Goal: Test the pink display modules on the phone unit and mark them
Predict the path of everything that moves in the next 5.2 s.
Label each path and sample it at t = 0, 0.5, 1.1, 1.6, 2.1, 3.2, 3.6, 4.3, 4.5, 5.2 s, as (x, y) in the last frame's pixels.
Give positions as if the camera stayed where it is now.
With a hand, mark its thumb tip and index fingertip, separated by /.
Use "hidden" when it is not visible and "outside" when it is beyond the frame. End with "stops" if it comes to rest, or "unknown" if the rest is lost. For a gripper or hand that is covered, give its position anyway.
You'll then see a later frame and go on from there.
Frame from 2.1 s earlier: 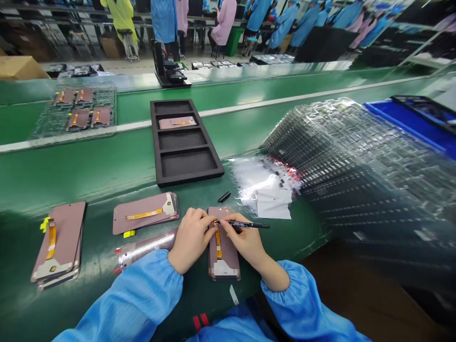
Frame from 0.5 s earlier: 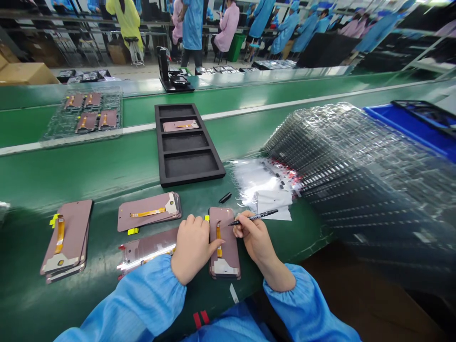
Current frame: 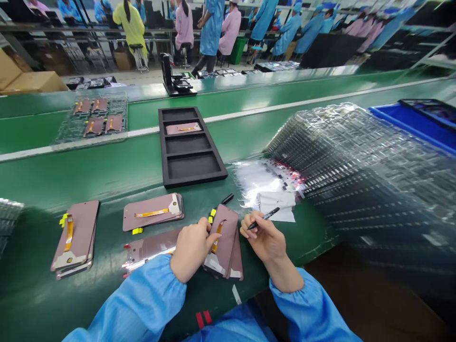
black marker pen: (264, 219) (287, 217) (276, 217) (257, 223) (247, 224) (291, 222) (273, 221) (260, 224) (252, 226) (250, 228)
pink display module: (222, 240) (230, 237) (171, 172) (170, 171) (170, 171) (170, 171) hidden hidden hidden hidden
pink display module: hidden (221, 242) (221, 242) (221, 242) (221, 242) (215, 225) (169, 170) stops
left hand: (217, 235)/(210, 233) (224, 232)/(219, 233) (165, 167)/(162, 165) (219, 224)/(221, 222) (219, 225)/(220, 222) (213, 213)/(203, 216) (164, 166)/(157, 169) (222, 229)/(222, 225) stops
right hand: (254, 216)/(257, 227) (281, 215)/(279, 225) (261, 215)/(260, 225) (233, 220)/(232, 223) (226, 220)/(225, 224) (269, 214)/(267, 218) (251, 217)/(250, 222) (239, 220)/(238, 226) (232, 223)/(232, 228) (229, 224)/(229, 229)

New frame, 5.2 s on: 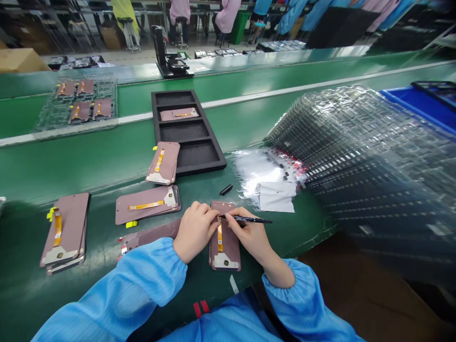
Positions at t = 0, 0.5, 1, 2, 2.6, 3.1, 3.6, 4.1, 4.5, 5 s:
black marker pen: (249, 219) (265, 227) (289, 225) (253, 219) (243, 221) (246, 220) (278, 229) (264, 226) (286, 226) (279, 219)
pink display module: (224, 237) (224, 237) (217, 220) (161, 159) (161, 159) (161, 159) (161, 159) (161, 159) (161, 159) hidden
pink display module: hidden hidden (223, 238) (223, 238) (223, 238) (223, 238) (223, 238) (225, 239) (167, 173) (158, 159)
left hand: (219, 222)/(220, 217) (213, 234)/(207, 214) (207, 208)/(200, 187) (216, 222)/(217, 220) (215, 222)/(215, 218) (215, 222)/(215, 219) (217, 246)/(212, 214) (232, 240)/(224, 232) (164, 171)/(167, 166) (188, 168)/(190, 166)
right hand: (227, 216)/(226, 221) (251, 220)/(247, 228) (278, 218)/(270, 220) (231, 216)/(231, 221) (224, 218)/(222, 221) (224, 217)/(224, 222) (262, 220)/(257, 224) (256, 220)/(251, 226) (278, 220)/(266, 222) (267, 213)/(259, 216)

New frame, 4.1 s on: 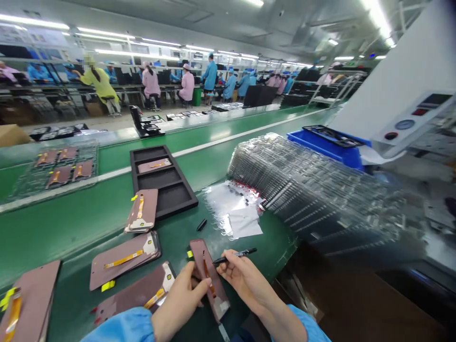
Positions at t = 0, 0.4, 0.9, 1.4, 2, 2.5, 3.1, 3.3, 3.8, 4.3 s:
black marker pen: (236, 256) (254, 251) (247, 246) (250, 229) (240, 237) (244, 246) (270, 217) (267, 216) hidden hidden
black pen cap: (202, 224) (202, 224) (202, 224) (206, 236) (216, 246) hidden hidden hidden hidden hidden
pink display module: (209, 279) (150, 221) (141, 210) (141, 210) (141, 210) (141, 210) (144, 212) (143, 214) (165, 195) (154, 189)
left hand: (215, 279)/(209, 273) (147, 220)/(150, 215) (169, 213)/(170, 211) (202, 238)/(203, 236) (213, 252)/(217, 248) (232, 277)/(238, 271) (143, 211)/(136, 215) (139, 215)/(139, 220) (163, 196)/(168, 200) (139, 207)/(139, 209)
right hand: (228, 251)/(227, 259) (247, 247)/(241, 251) (236, 242)/(233, 247) (242, 224)/(234, 229) (234, 232)/(219, 238) (233, 246)/(213, 254) (277, 224)/(272, 217) (271, 222)/(271, 217) (172, 187)/(159, 198) (144, 198)/(151, 174)

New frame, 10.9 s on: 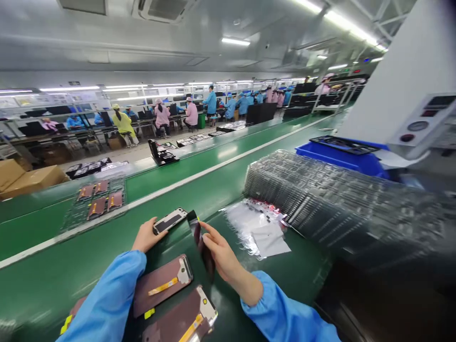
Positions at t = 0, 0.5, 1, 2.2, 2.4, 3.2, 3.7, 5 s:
pink display module: (202, 246) (217, 234) (204, 275) (192, 320) (192, 320) (190, 323) (190, 325) (181, 333)
phone unit frame: (170, 221) (140, 241) outside outside outside (169, 340) (170, 339) (165, 338)
left hand: (167, 231)/(160, 221) (120, 246)/(114, 240) outside/(150, 293) outside/(151, 298) outside/(151, 298) outside/(153, 297) outside/(155, 296) (136, 316)/(152, 302)
right hand: (204, 236)/(199, 228) (226, 221)/(204, 228) (205, 309)/(190, 266) outside/(170, 320) outside/(169, 321) outside/(167, 323) outside/(167, 324) (187, 310)/(174, 306)

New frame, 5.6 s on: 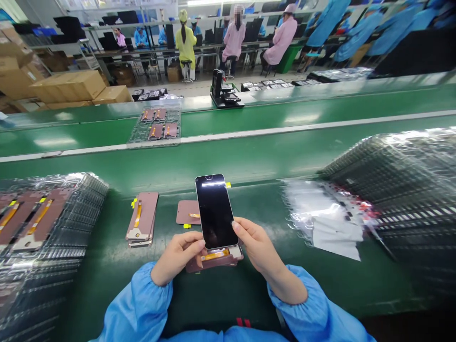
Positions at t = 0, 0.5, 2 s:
left hand: (205, 241)/(209, 246) (211, 243)/(202, 256) (204, 240)/(199, 254)

